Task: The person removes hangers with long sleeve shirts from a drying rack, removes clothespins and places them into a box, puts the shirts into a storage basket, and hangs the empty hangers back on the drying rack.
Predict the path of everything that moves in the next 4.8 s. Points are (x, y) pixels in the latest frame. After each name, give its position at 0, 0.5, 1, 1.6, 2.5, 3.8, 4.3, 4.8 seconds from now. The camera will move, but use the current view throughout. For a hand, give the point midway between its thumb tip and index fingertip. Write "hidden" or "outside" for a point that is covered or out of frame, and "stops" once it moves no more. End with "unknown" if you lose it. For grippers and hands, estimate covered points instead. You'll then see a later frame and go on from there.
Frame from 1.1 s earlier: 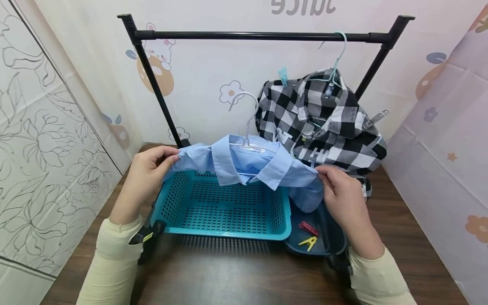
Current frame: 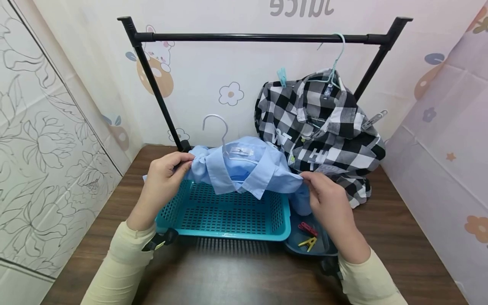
light blue shirt: (244, 169) (244, 170) (244, 171) (242, 171) (234, 170) stops
white wire hanger: (226, 156) (222, 157) (219, 160) (212, 159) (212, 158) (210, 157) stops
right hand: (312, 178) (309, 180) (306, 181) (302, 182) (257, 161) (257, 170) (260, 176) (267, 178)

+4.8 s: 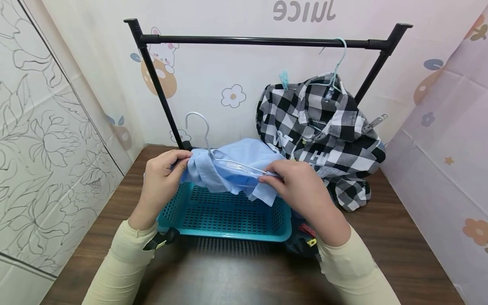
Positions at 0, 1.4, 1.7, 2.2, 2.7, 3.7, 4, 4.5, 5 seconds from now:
white wire hanger: (210, 158) (210, 155) (212, 156) (213, 156) (213, 156) (206, 152) (205, 151) stops
right hand: (269, 179) (300, 180) (303, 183) (298, 188) (300, 193) (311, 177) (313, 175) (312, 172) (307, 175)

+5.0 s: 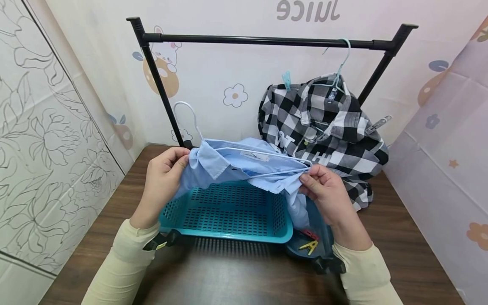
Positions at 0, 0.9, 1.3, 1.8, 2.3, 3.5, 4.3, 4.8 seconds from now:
light blue shirt: (246, 167) (247, 178) (247, 179) (250, 180) (250, 181) (250, 181) (244, 182) (244, 183)
white wire hanger: (205, 149) (212, 157) (213, 159) (220, 166) (223, 169) (230, 168) (243, 169) (254, 167)
left hand: (197, 156) (199, 158) (200, 158) (205, 165) (208, 166) (212, 169) (202, 177) (200, 180)
right hand: (309, 177) (283, 203) (311, 179) (329, 163) (306, 184) (306, 183) (321, 178) (333, 176)

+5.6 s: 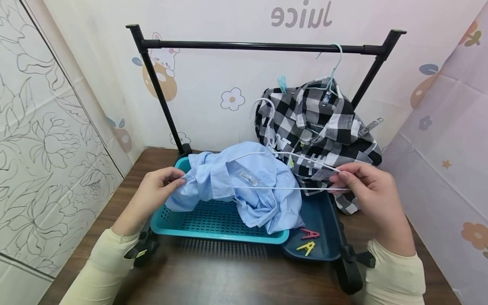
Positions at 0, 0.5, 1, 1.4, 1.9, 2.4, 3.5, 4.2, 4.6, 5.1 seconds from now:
white wire hanger: (269, 164) (287, 158) (306, 154) (320, 147) (304, 149) (287, 150) (280, 151) stops
left hand: (191, 180) (182, 173) (180, 171) (182, 172) (195, 180) (201, 192) (198, 208) (184, 151) (173, 125) (164, 108)
right hand: (346, 174) (368, 173) (388, 172) (402, 171) (384, 170) (367, 167) (358, 166) stops

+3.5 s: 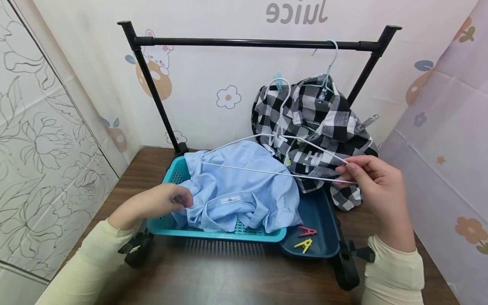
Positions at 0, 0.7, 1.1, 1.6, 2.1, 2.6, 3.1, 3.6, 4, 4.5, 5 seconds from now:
white wire hanger: (276, 149) (277, 150) (277, 150) (276, 150) (276, 151) (276, 150) (276, 150) (273, 150) (266, 146) (258, 118) (248, 96)
left hand: (194, 208) (179, 150) (168, 124) (159, 106) (162, 102) (169, 100) (157, 92) (163, 92) (165, 95) (166, 98) (166, 99)
right hand: (355, 163) (354, 164) (353, 164) (353, 164) (353, 165) (353, 164) (353, 164) (350, 164) (339, 160) (328, 135) (316, 110)

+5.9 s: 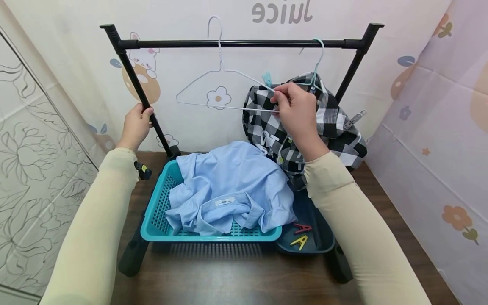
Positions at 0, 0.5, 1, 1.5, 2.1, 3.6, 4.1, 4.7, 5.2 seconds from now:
white wire hanger: (222, 86) (214, 92) (212, 99) stops
left hand: (157, 107) (158, 108) (158, 110) (158, 110) (158, 111) (159, 112) (159, 113) (159, 116) (179, 143)
right hand: (282, 91) (276, 95) (271, 102) (268, 107) (266, 113) (271, 133) (272, 136) (273, 141) (269, 150)

